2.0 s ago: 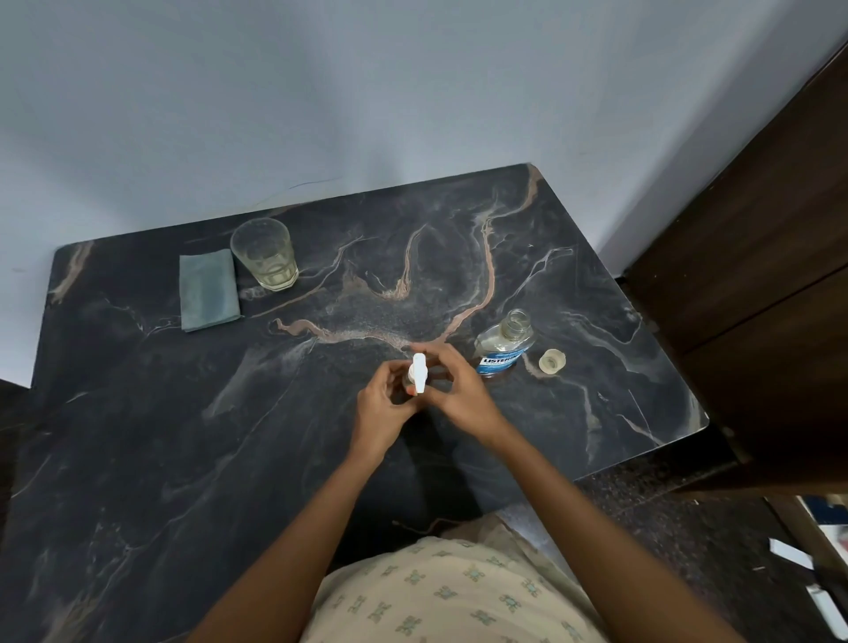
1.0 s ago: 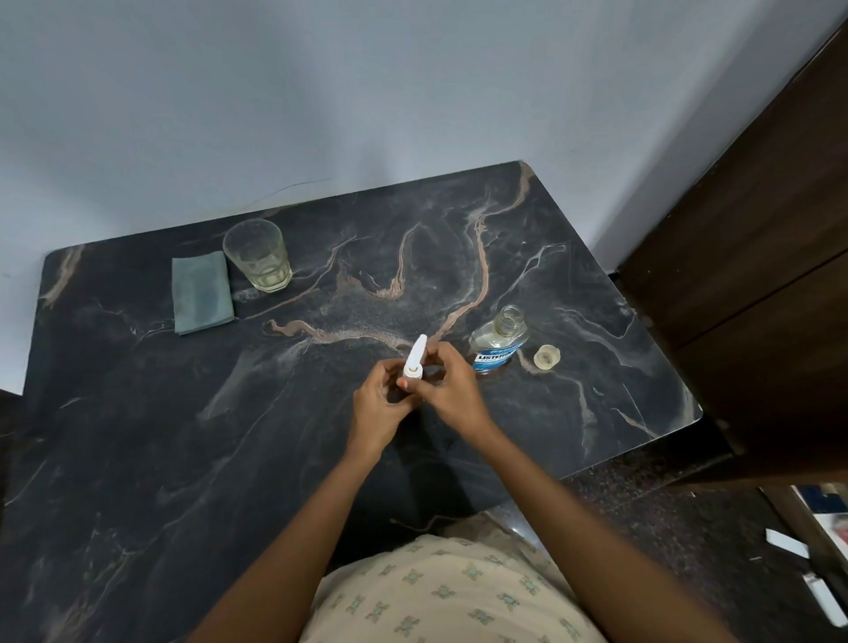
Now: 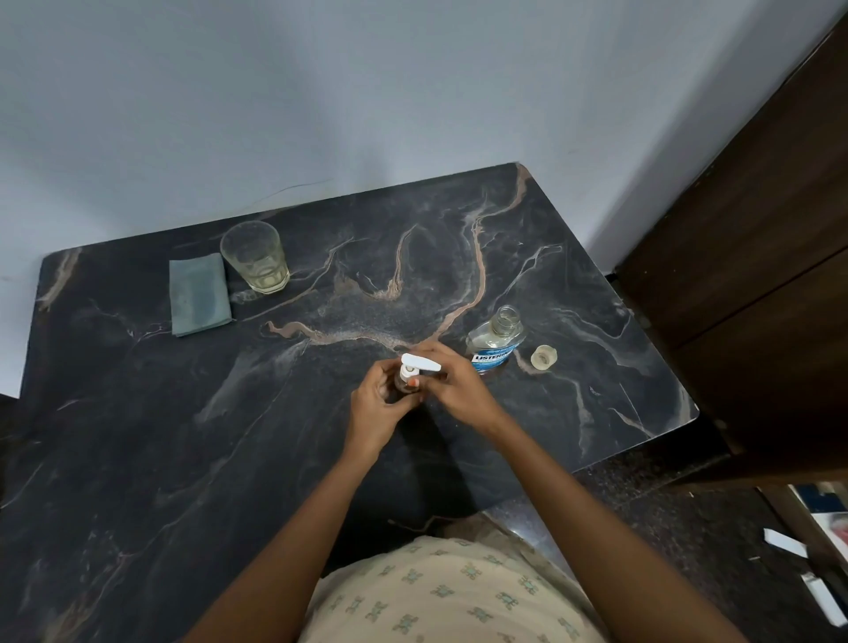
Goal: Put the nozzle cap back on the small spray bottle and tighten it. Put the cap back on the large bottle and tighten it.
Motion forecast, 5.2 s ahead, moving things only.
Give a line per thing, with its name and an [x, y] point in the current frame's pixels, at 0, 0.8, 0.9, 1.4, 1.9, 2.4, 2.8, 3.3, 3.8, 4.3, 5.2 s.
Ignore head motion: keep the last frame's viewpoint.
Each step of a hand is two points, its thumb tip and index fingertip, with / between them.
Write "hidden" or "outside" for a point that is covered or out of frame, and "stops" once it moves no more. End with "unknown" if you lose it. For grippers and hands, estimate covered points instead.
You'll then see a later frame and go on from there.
translucent off-white bottle cap: [543, 357] [543, 357] [543, 357] [543, 357] [543, 357] [542, 357] [543, 321] [522, 310] [509, 315] [510, 316] [504, 324]
left hand: [422, 397]/[406, 363] [422, 404]/[403, 356] [420, 408]/[395, 361] [435, 448]/[421, 405] [493, 389]/[456, 334] [505, 356]/[493, 315] [504, 355]/[497, 316] [502, 356]/[496, 314] [511, 352]/[497, 316] [510, 354]/[497, 319] [509, 354]/[492, 325]
right hand: [410, 379]/[400, 357] [419, 387]/[414, 356] [426, 390]/[420, 361] [469, 414]/[465, 390] [534, 384]/[536, 362] [537, 368]/[541, 348] [532, 334]/[537, 309] [524, 328]/[519, 298] [518, 326]/[498, 304] [495, 326]/[512, 299] [507, 328]/[483, 307]

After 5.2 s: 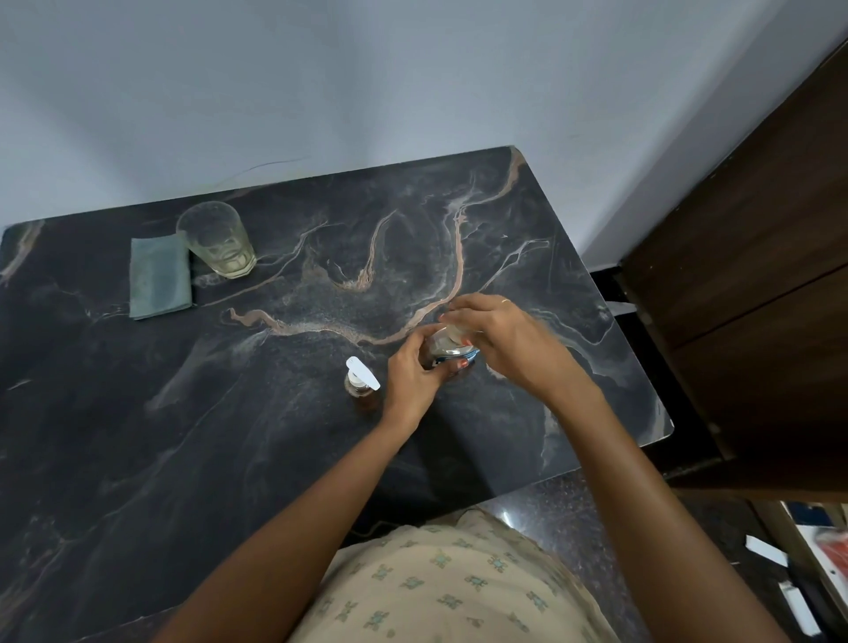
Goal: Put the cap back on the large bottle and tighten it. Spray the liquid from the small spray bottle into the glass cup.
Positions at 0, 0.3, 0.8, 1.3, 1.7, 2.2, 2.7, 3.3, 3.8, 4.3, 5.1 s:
clear glass cup: [219, 240] [219, 240] [219, 240] [219, 240] [219, 240] [215, 236] [222, 241] [234, 291] [258, 374] [283, 402] [291, 402]
left hand: [468, 361]/[451, 329] [470, 360]/[448, 330] [467, 358]/[447, 311] [437, 318]/[416, 272] [303, 272]/[276, 235] [227, 260]/[182, 220] [226, 261]/[202, 220] [236, 325]/[213, 263] [257, 423]/[242, 343] [286, 450]/[267, 375] [294, 450]/[268, 367]
right hand: [462, 336]/[438, 312] [461, 331]/[443, 310] [459, 339]/[455, 305] [442, 291]/[438, 273] [332, 251]/[332, 224] [242, 264]/[239, 206] [220, 263]/[228, 211] [239, 326]/[242, 252] [251, 411]/[269, 329] [277, 438]/[300, 357] [303, 423]/[294, 384]

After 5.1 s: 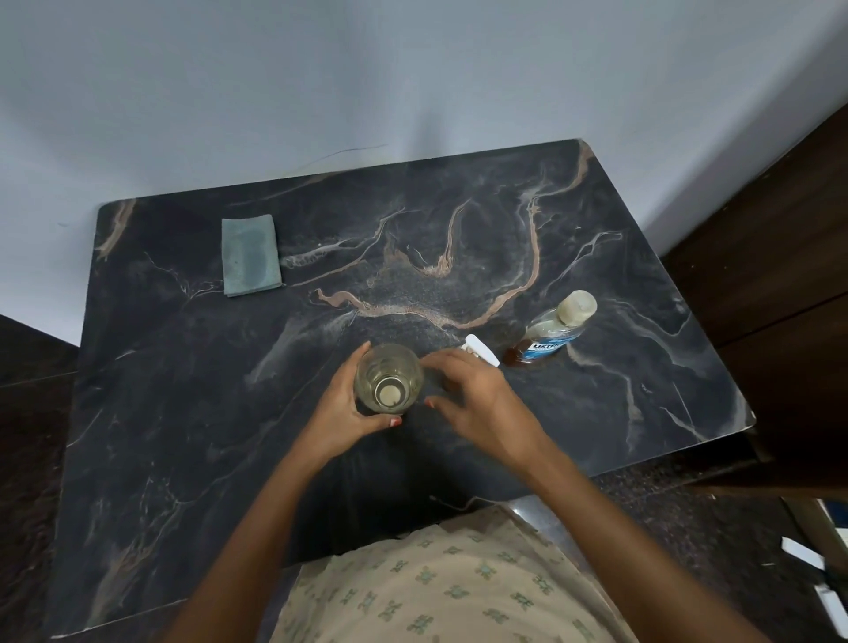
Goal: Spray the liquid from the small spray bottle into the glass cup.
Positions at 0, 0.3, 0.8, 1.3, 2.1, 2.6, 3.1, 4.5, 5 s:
small pump bottle with amber liquid: [461, 367] [461, 367] [460, 368] [463, 378] [451, 394] [449, 393] [452, 396] [447, 413] [447, 413]
white pump nozzle cap: [478, 350] [478, 350] [474, 352] [468, 358] [452, 378] [453, 374] [443, 359] [434, 388] [433, 389]
right hand: [428, 395]/[418, 358] [508, 338]/[469, 299] [480, 387]/[439, 354] [448, 390]/[464, 357] [424, 403]/[461, 373] [434, 406]/[438, 354] [434, 406]/[443, 348] [429, 414]/[417, 369] [430, 415]/[417, 371]

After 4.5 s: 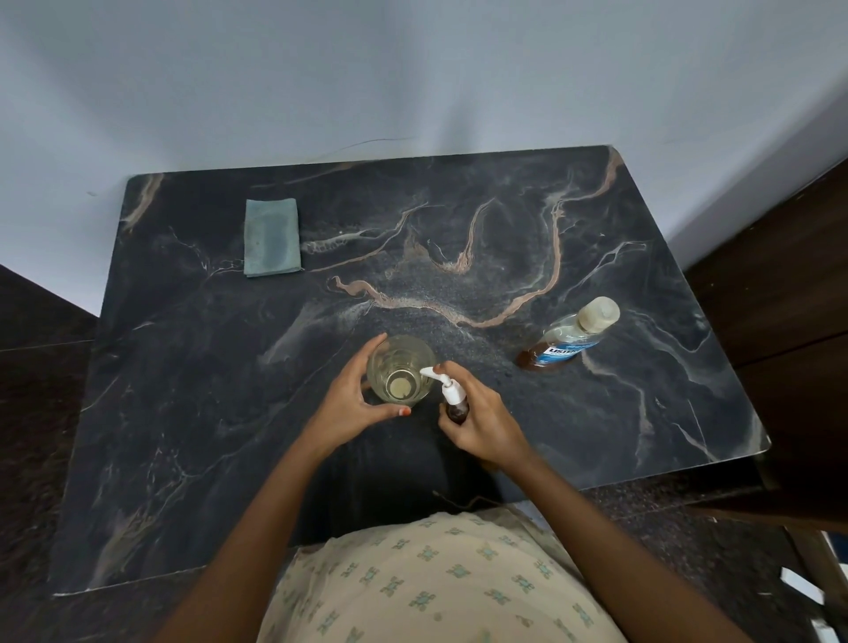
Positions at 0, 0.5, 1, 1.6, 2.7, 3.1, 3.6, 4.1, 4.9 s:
small pump bottle with amber liquid: [457, 410] [457, 410] [460, 407] [461, 405] [460, 401] [460, 400] [461, 397] [474, 367] [477, 374]
white pump nozzle cap: [447, 383] [446, 385] [448, 382] [449, 380] [446, 374] [448, 373] [449, 370] [479, 338] [483, 354]
right hand: [439, 410]/[431, 363] [440, 410]/[431, 365] [439, 399]/[436, 365] [442, 394]/[437, 367] [440, 393]/[434, 358] [439, 393]/[434, 356] [436, 392]/[439, 342] [444, 366]/[460, 342] [444, 386]/[471, 345]

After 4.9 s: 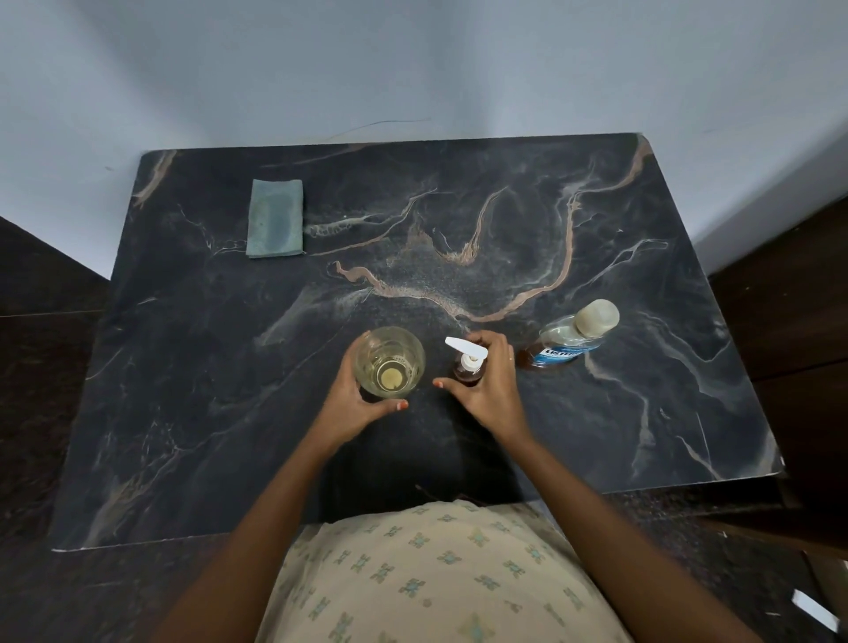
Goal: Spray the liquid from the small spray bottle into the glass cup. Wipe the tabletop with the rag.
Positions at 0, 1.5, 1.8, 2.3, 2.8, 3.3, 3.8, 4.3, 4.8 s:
small pump bottle with amber liquid: [466, 371] [419, 191] stops
white pump nozzle cap: [469, 353] [422, 148] stops
large Listerine bottle: [559, 342] [559, 342] [559, 342] [559, 342] [559, 342] [559, 342] [559, 342] [568, 342] [549, 260]
translucent off-white bottle cap: [598, 318] [598, 318] [598, 318] [598, 318] [598, 318] [598, 318] [598, 318] [597, 316] [577, 221]
clear glass cup: [390, 362] [338, 193] stops
left hand: [404, 408]/[372, 338] [364, 215]/[318, 185] [367, 209]/[322, 180] [365, 214]/[321, 175] [372, 256]/[331, 219] [433, 330]/[406, 287] [525, 366]/[516, 309] [547, 355]/[542, 323] [530, 271]/[523, 243]
right hand: [433, 381]/[464, 341] [430, 205]/[427, 167] [430, 202]/[421, 159] [434, 204]/[422, 161] [433, 241]/[440, 205] [456, 338]/[466, 302] [569, 380]/[576, 365] [567, 354]/[593, 322] [552, 271]/[569, 238]

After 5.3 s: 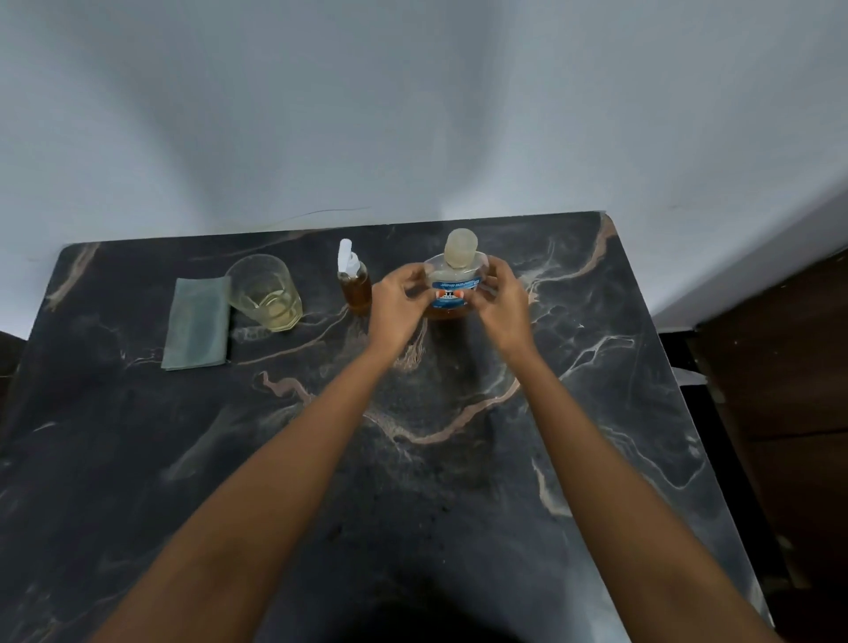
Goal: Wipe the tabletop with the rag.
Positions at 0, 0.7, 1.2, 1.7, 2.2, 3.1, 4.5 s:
translucent off-white bottle cap: [461, 247] [451, 231] stops
folded grey-green rag: [197, 322] [197, 322] [197, 322] [197, 322] [197, 322] [197, 319] [357, 566]
left hand: [436, 291]/[427, 264] [430, 277]/[422, 254] [424, 317]/[407, 285] [331, 372]/[318, 343] [187, 358]/[177, 337] [182, 322]/[184, 329] [331, 567]/[328, 543]
right hand: [460, 291]/[476, 260] [452, 278]/[470, 249] [453, 323]/[463, 298] [359, 369]/[359, 352] [233, 361]/[243, 348] [216, 343]/[226, 327] [381, 597]/[388, 584]

